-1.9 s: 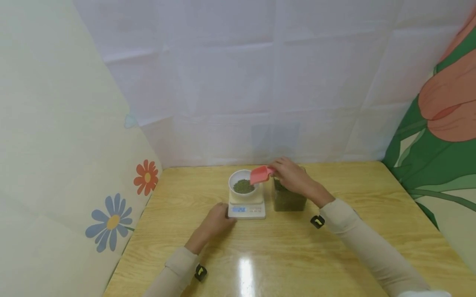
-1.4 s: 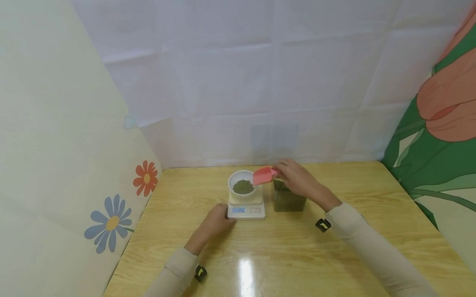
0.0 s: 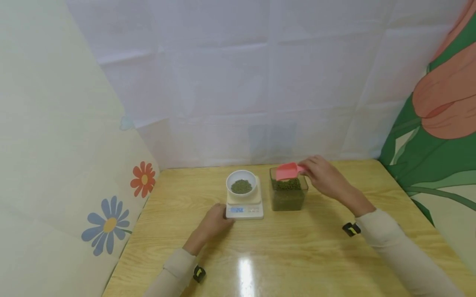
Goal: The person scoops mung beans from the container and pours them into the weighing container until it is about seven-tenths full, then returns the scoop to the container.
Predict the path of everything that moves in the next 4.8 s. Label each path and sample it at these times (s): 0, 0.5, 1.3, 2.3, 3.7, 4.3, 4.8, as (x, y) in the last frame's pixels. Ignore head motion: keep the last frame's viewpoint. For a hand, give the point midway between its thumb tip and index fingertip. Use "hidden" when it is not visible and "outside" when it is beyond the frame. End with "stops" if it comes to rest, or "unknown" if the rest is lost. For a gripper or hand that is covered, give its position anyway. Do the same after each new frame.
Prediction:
pink plastic scoop: (289, 171) (292, 172) (295, 177) (293, 181) (289, 182) stops
right hand: (302, 170) (306, 171) (307, 176) (303, 181) (300, 182) stops

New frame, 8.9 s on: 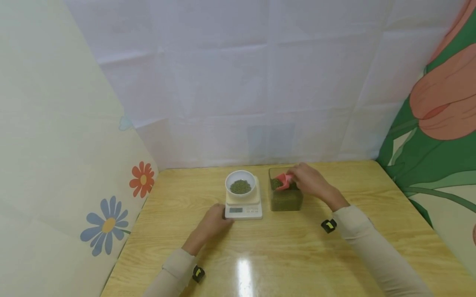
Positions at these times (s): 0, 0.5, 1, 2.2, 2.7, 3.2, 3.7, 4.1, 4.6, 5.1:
right hand: (292, 179) (292, 179) (292, 178) (296, 177) (297, 177) (299, 175) (300, 175) (301, 174) stops

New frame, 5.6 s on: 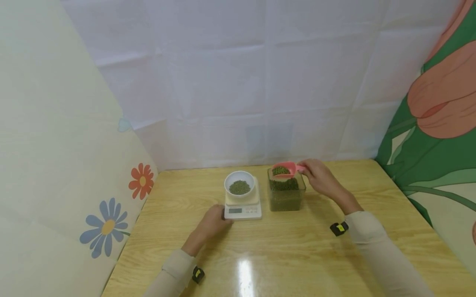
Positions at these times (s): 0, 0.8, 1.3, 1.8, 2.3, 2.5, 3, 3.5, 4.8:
pink plastic scoop: (286, 169) (279, 166) (275, 166) (270, 166) (265, 166) (264, 166) (261, 167) (258, 168) (255, 171)
right hand: (301, 170) (294, 167) (289, 166) (284, 166) (280, 166) (277, 167) (275, 168) (271, 168) (267, 172)

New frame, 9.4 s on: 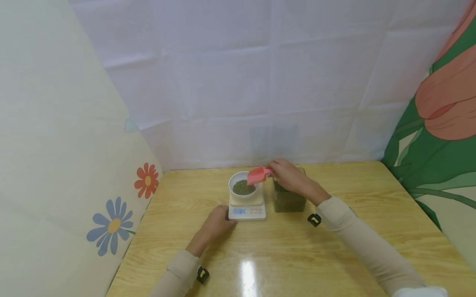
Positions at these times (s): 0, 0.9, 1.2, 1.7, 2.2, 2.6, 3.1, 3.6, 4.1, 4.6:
pink plastic scoop: (259, 174) (267, 173) (271, 172) (280, 170) (292, 169) (295, 172) (297, 177) (294, 180) stops
right hand: (269, 174) (279, 172) (283, 171) (294, 170) (306, 170) (308, 171) (308, 175) (305, 178) stops

